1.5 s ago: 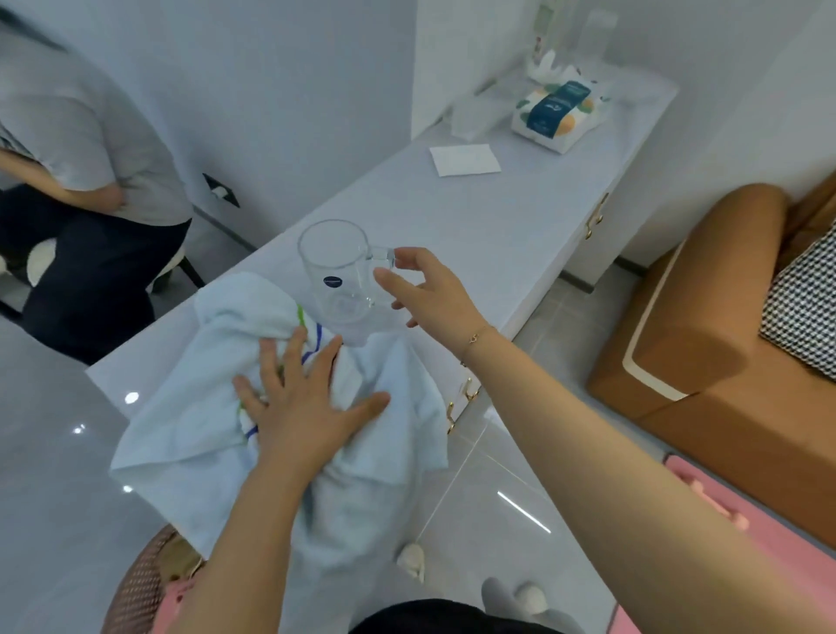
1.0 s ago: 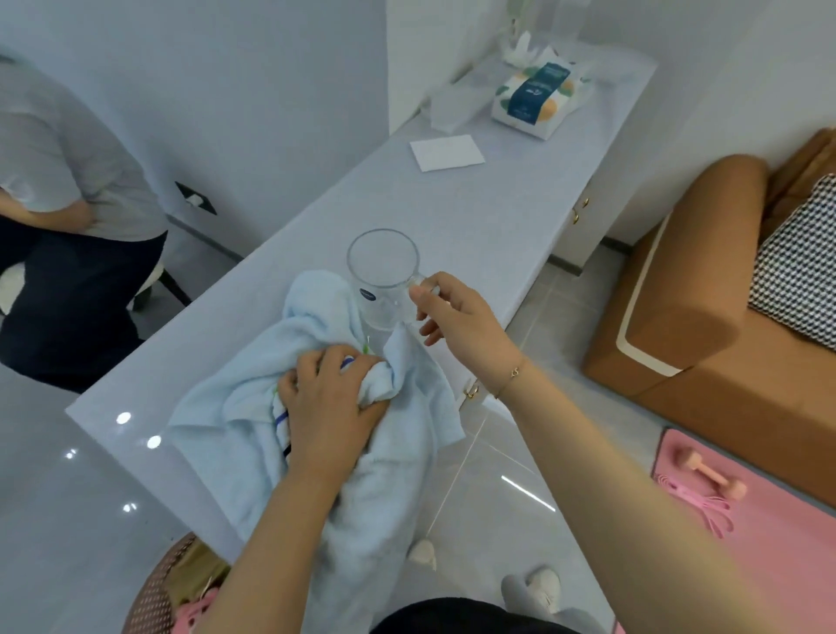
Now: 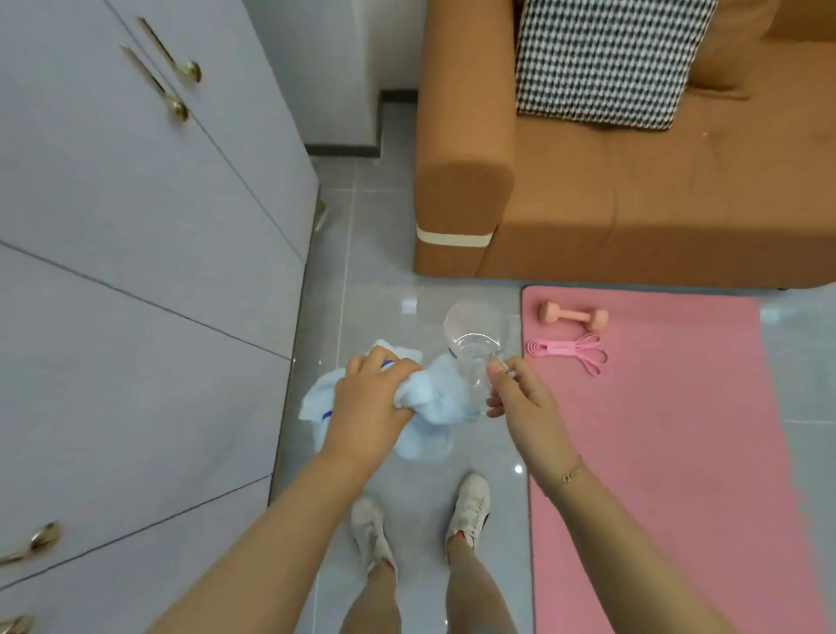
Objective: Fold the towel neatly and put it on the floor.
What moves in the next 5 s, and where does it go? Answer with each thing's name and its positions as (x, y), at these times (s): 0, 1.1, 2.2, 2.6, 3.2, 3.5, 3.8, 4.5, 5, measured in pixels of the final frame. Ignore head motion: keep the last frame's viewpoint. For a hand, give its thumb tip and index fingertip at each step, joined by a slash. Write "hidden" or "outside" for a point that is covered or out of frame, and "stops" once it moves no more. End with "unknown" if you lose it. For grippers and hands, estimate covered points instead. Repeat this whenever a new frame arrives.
light blue striped towel: (398, 403) (439, 367) (434, 372) (421, 389) (422, 397) (421, 360) (422, 357) (431, 413) (418, 336)
clear glass mug: (475, 342) (482, 319) (463, 311) stops
left hand: (410, 396)/(419, 369) (459, 361)/(455, 349) (448, 366)/(457, 351) (414, 360)/(415, 342) (409, 360)/(405, 355) (404, 331)/(399, 330) (416, 341)/(415, 335) (411, 369)/(405, 366) (409, 331)/(402, 333)
right hand: (489, 368)/(493, 390) (490, 318)/(489, 326) (482, 325)/(478, 321) (455, 358)/(454, 356) (444, 362)/(448, 364) (447, 327)/(450, 323) (455, 331)/(455, 330) (445, 379)/(451, 373) (442, 318)/(440, 317)

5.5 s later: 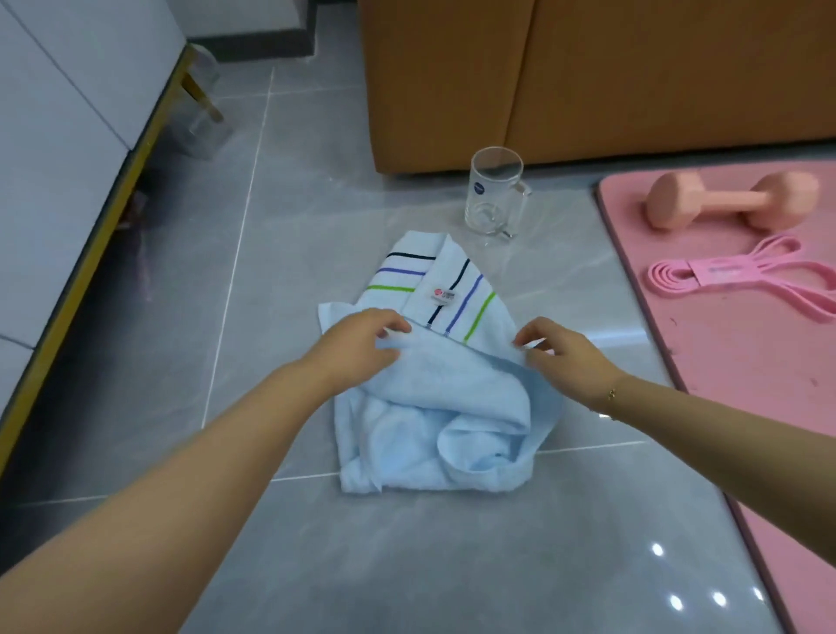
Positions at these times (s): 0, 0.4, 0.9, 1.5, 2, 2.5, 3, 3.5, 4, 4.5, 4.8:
light blue striped towel: (438, 382) (469, 455) (476, 436) (461, 401) (474, 403) (485, 409) (471, 377) (461, 361) (463, 351) (454, 377) (454, 379)
left hand: (397, 352)/(408, 330) (406, 420)/(417, 398) (401, 396)/(399, 327) (380, 454)/(398, 388) (377, 375)/(379, 376) (394, 330)/(366, 335) (366, 280)/(350, 283) (459, 478)/(415, 496) (359, 393)/(378, 390) (392, 502)/(340, 486) (394, 496)/(367, 487)
right hand: (527, 351)/(513, 345) (501, 374)/(516, 374) (532, 289)/(534, 287) (479, 451)/(476, 411) (553, 333)/(563, 298) (519, 278)/(524, 270) (512, 248)/(517, 247) (571, 383)/(590, 359) (601, 393)/(605, 419) (593, 487)/(587, 454) (587, 457)/(589, 462)

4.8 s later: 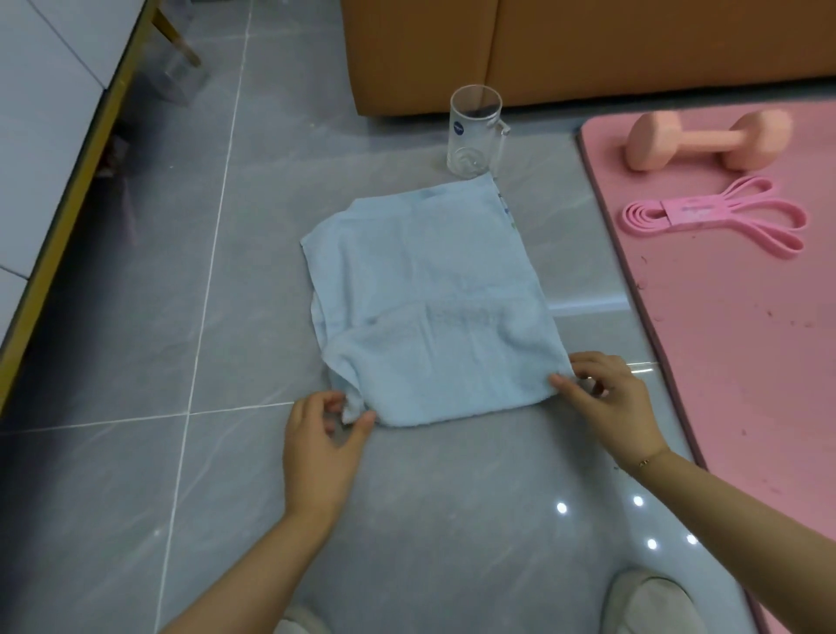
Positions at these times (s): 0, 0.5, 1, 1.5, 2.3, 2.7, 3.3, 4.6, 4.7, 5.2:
light blue striped towel: (431, 311) (427, 271) (382, 168) (376, 116) (432, 368) (436, 396) (440, 388) (412, 362) (425, 366) (421, 340)
left hand: (374, 414)/(350, 407) (339, 339)/(356, 328) (202, 58)/(239, 57) (152, 65)/(189, 69) (349, 446)/(340, 480) (341, 365)/(317, 362) (335, 307)/(339, 280) (374, 484)/(389, 472) (363, 447)/(367, 438) (335, 289)/(329, 302)
right hand: (552, 378)/(553, 382) (593, 249)/(580, 255) (539, 82)/(533, 86) (595, 58)/(592, 59) (554, 395)/(566, 434) (506, 298)/(530, 298) (514, 255)/(526, 262) (513, 396)/(511, 408) (511, 376)/(517, 386) (479, 260)/(491, 275)

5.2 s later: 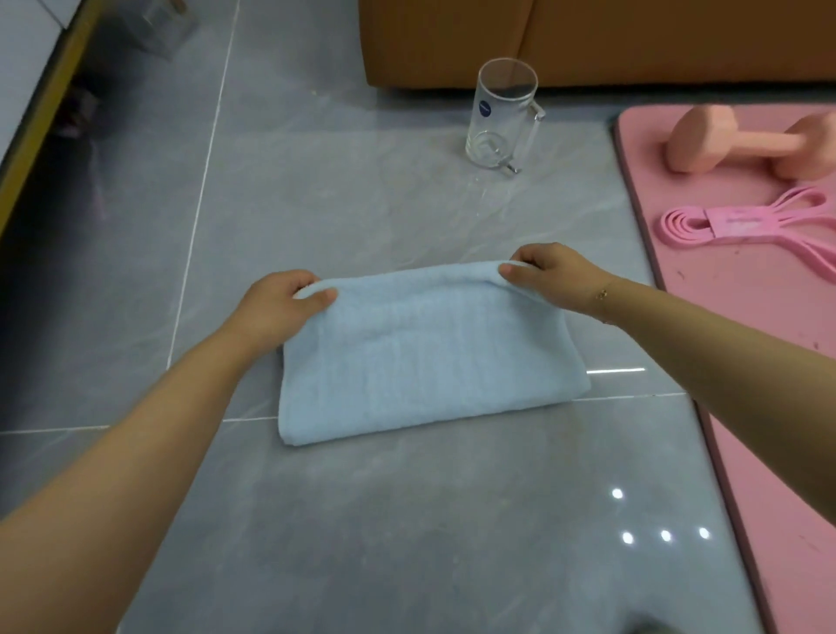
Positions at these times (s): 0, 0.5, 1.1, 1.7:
light blue striped towel: (428, 353) (432, 349) (386, 321) (378, 327)
left hand: (333, 290)/(325, 305) (442, 371)/(433, 321) (314, 298)/(343, 299) (363, 337)/(335, 291)
right hand: (500, 267)/(513, 284) (519, 339)/(546, 344) (359, 317)/(352, 252) (395, 352)/(401, 283)

